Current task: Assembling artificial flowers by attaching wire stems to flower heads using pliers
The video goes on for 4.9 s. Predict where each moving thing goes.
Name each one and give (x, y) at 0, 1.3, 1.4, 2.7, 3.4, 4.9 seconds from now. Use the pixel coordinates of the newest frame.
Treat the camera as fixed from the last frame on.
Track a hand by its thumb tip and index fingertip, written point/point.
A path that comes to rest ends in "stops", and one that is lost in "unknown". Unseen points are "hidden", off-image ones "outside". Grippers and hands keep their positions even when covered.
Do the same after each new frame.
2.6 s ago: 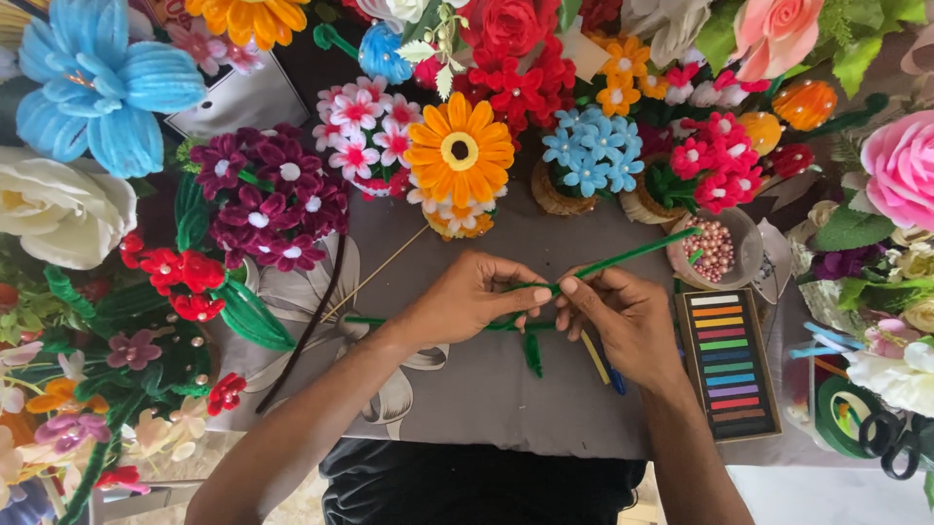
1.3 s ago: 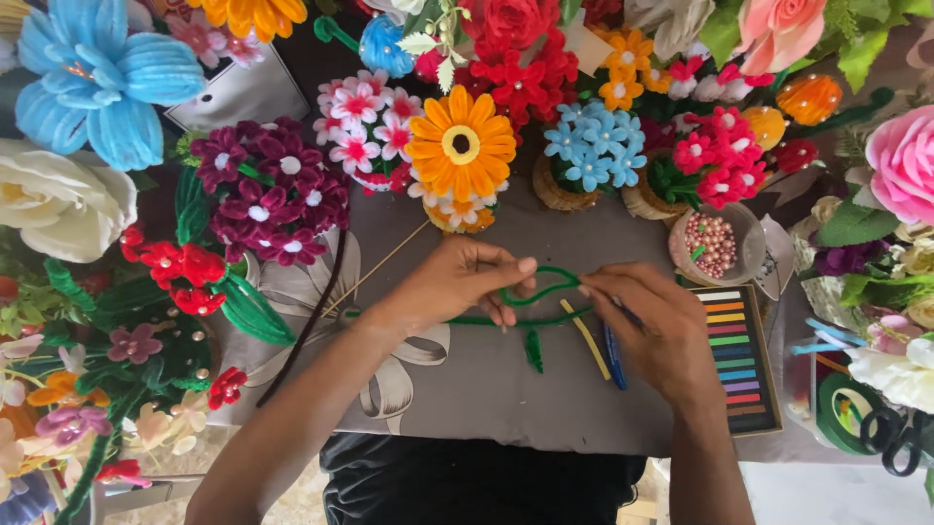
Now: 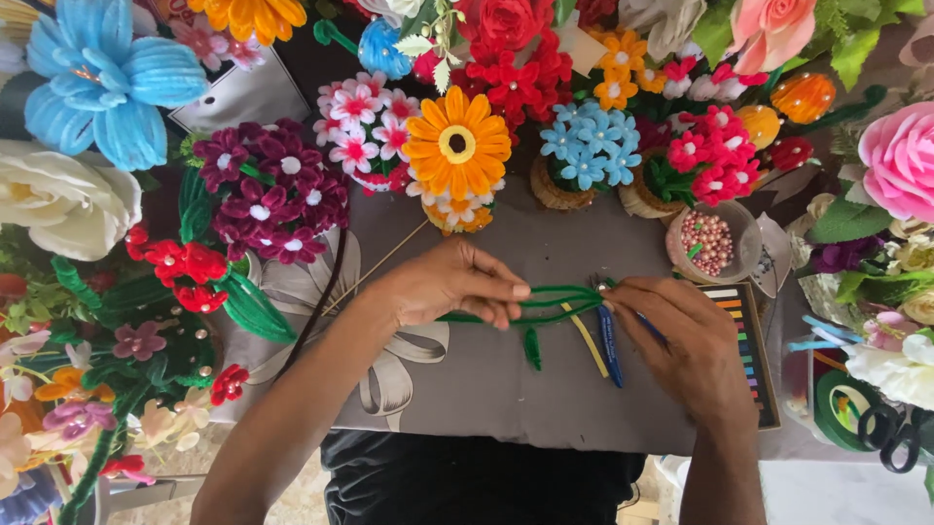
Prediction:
green pipe cleaner: (558, 296) (525, 327) (526, 326) (565, 284) stops
left hand: (523, 297)/(530, 296) (542, 322)/(551, 320) (544, 315)/(553, 312) (559, 294)/(566, 282) (554, 298)/(558, 287) (537, 277)/(547, 302)
right hand: (612, 305)/(605, 300) (565, 315)/(551, 311) (568, 304)/(554, 297) (576, 280)/(575, 279) (577, 282)/(573, 280) (608, 290)/(602, 285)

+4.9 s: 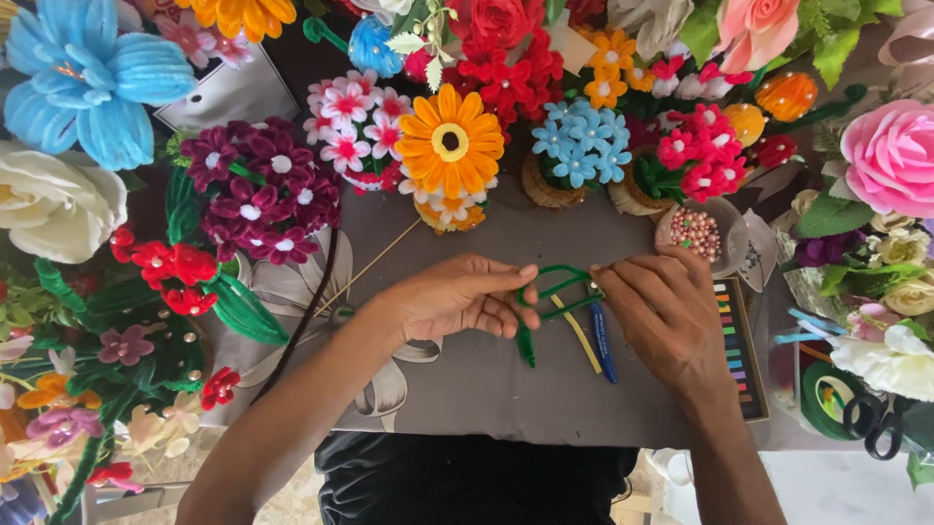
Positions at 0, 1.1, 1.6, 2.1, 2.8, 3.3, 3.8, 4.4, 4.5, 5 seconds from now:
green pipe cleaner: (560, 284) (560, 287) (558, 296) (524, 325) (559, 288) (560, 284) (558, 283) stops
left hand: (531, 272)/(541, 296) (527, 284)/(525, 288) (525, 292)/(520, 292) (542, 316)/(549, 314) (550, 301)/(558, 291) (556, 295)/(559, 284) (552, 297)/(555, 288) (549, 302)/(552, 292) stops
right hand: (601, 284)/(595, 279) (598, 282)/(590, 279) (600, 286)/(594, 289) (569, 314)/(549, 305) (564, 292)/(562, 277) (566, 286)/(564, 283) stops

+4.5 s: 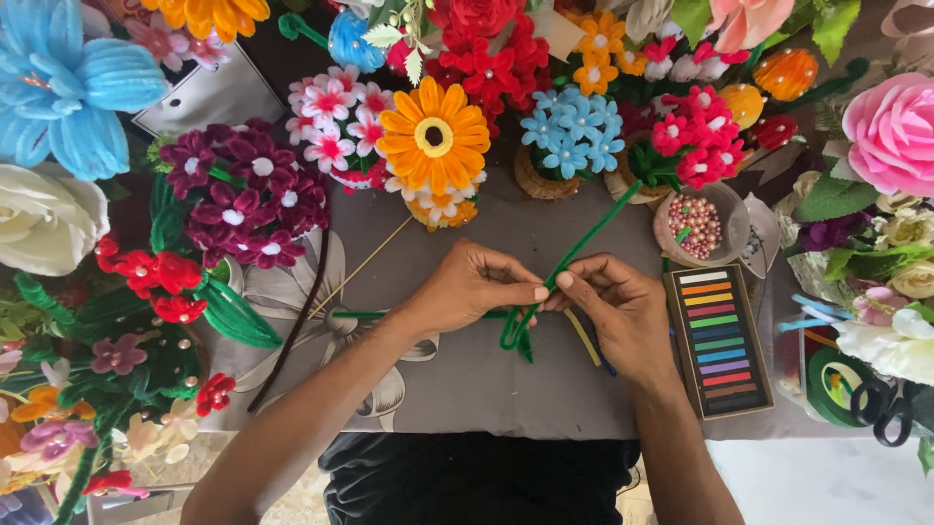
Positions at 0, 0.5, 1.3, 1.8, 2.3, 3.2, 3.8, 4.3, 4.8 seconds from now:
green pipe cleaner: (550, 280) (549, 283) (585, 267) (594, 264) (590, 267) (584, 277) (566, 286) (571, 285) (579, 282)
left hand: (543, 297)/(547, 286) (540, 295)/(543, 287) (541, 285)/(546, 291) (533, 289)/(541, 295) (527, 260)/(523, 282) (532, 298)/(546, 302) (545, 285)/(558, 308) (546, 301)/(562, 299) (540, 303)/(553, 297)
right hand: (558, 276)/(558, 278) (558, 279)/(555, 280) (600, 256)/(594, 259) (622, 261)/(618, 259) (614, 264)/(609, 261) (614, 263)/(607, 261) (578, 278)/(576, 276) (581, 276)/(580, 272) (599, 270)/(594, 267)

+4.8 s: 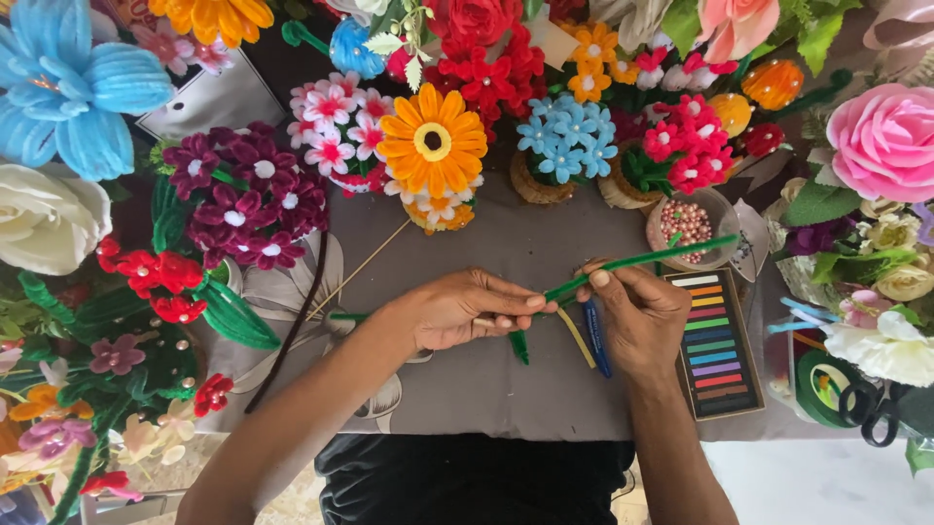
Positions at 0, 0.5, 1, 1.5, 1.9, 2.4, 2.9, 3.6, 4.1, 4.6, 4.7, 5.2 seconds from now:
green pipe cleaner: (575, 284) (578, 289) (587, 286) (586, 283) (566, 286) (544, 297) (542, 296) (523, 319) (503, 312) (518, 304) (518, 304) (508, 312)
left hand: (537, 305)/(550, 300) (540, 320)/(548, 312) (530, 312)/(545, 301) (524, 311)/(539, 293) (534, 288)/(548, 296) (541, 309)/(549, 302) (540, 302)/(545, 297) (543, 282)/(545, 302) (538, 302)/(543, 299) (526, 302)/(541, 293) (529, 303)/(542, 294) (532, 310)/(544, 299)
right hand: (594, 273)/(590, 270) (598, 277)/(595, 274) (617, 273)/(614, 271) (616, 271)/(611, 267) (582, 277)/(579, 274) (552, 296)/(546, 296) (553, 284)/(547, 282) (559, 308)/(543, 291) (549, 310)/(536, 295) (552, 309)/(546, 290) (554, 309)/(547, 288) (550, 312)/(547, 300)

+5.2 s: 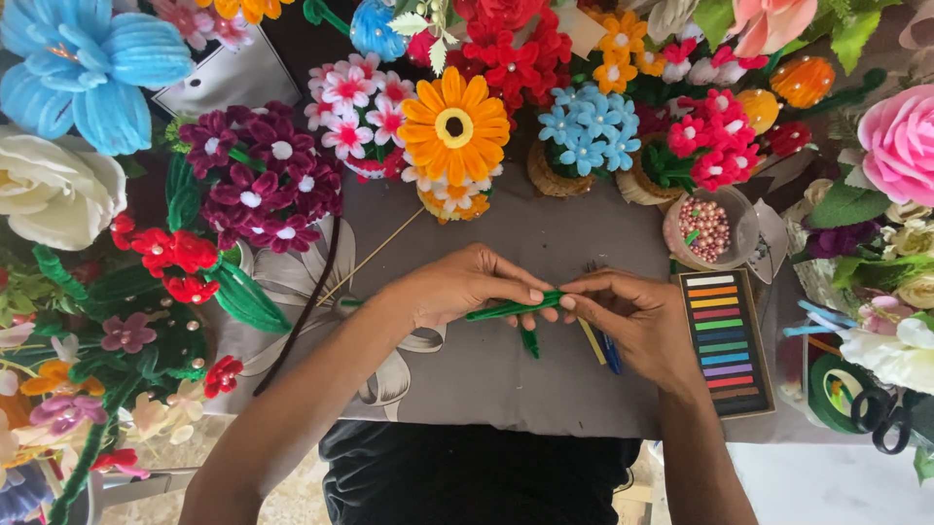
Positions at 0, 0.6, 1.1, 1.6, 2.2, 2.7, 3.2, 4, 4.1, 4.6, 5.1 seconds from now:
green pipe cleaner: (521, 305) (535, 310) (537, 302) (533, 291) (534, 294) (552, 271) (557, 258) (540, 274) (540, 278) (544, 293) (542, 295)
left hand: (546, 304)/(558, 293) (553, 292)/(558, 290) (562, 282)/(568, 268) (558, 282)/(560, 267) (559, 282)/(559, 270) (553, 279)/(556, 269) (559, 272)/(561, 265) (556, 261)/(555, 258) (553, 258)/(552, 256) (557, 275)/(559, 275) (557, 274)/(561, 275)
right hand: (563, 306)/(561, 294) (574, 294)/(570, 273) (573, 271)/(575, 259) (575, 273)/(575, 257) (574, 266)/(572, 263) (593, 252)/(592, 253) (580, 257)/(578, 255) (570, 251)/(570, 252) (562, 255)/(562, 251) (575, 270)/(566, 263) (572, 266)/(568, 261)

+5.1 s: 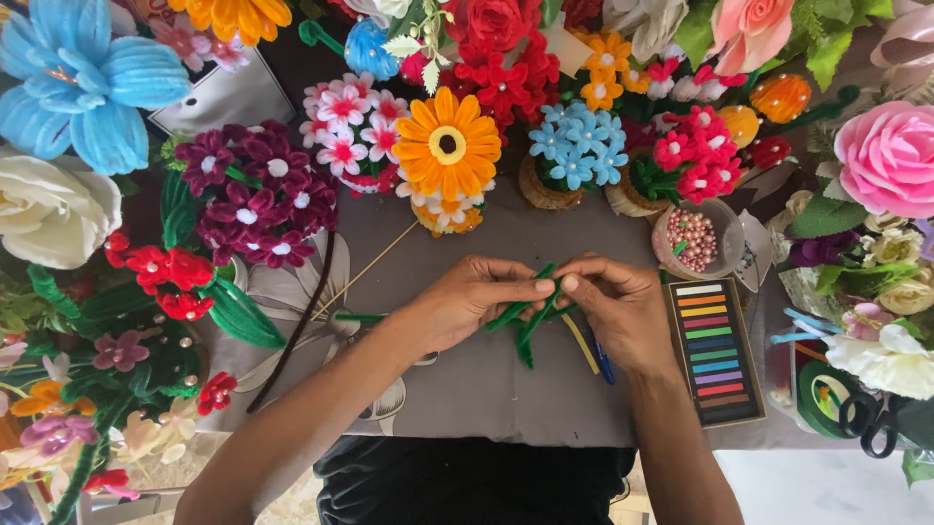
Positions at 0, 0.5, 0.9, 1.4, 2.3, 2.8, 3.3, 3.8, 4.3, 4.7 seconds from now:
green pipe cleaner: (534, 305) (532, 300) (525, 292) (524, 282) (528, 262) (532, 264) (530, 263) (529, 262) (525, 265) (517, 252)
blue-handled cutting pliers: (604, 351) (604, 351) (604, 351) (604, 351) (585, 318) (581, 313) (581, 316) (585, 316) (585, 325) (627, 304)
left hand: (549, 284)/(553, 284) (552, 293)/(558, 287) (545, 287)/(549, 281) (544, 279)/(549, 274) (541, 273)/(546, 253) (540, 272)/(546, 254) (540, 271)/(547, 256) (541, 271)/(547, 255) (540, 270)/(544, 257) (528, 260)/(528, 246)
right hand: (563, 276)/(559, 271) (571, 263)/(565, 259) (587, 264)/(586, 253) (591, 347)/(636, 306) (601, 336)/(556, 322) (603, 316)/(556, 305) (599, 312)/(554, 309) (596, 322)/(552, 316) (592, 316)/(550, 319) (613, 315)/(610, 294)

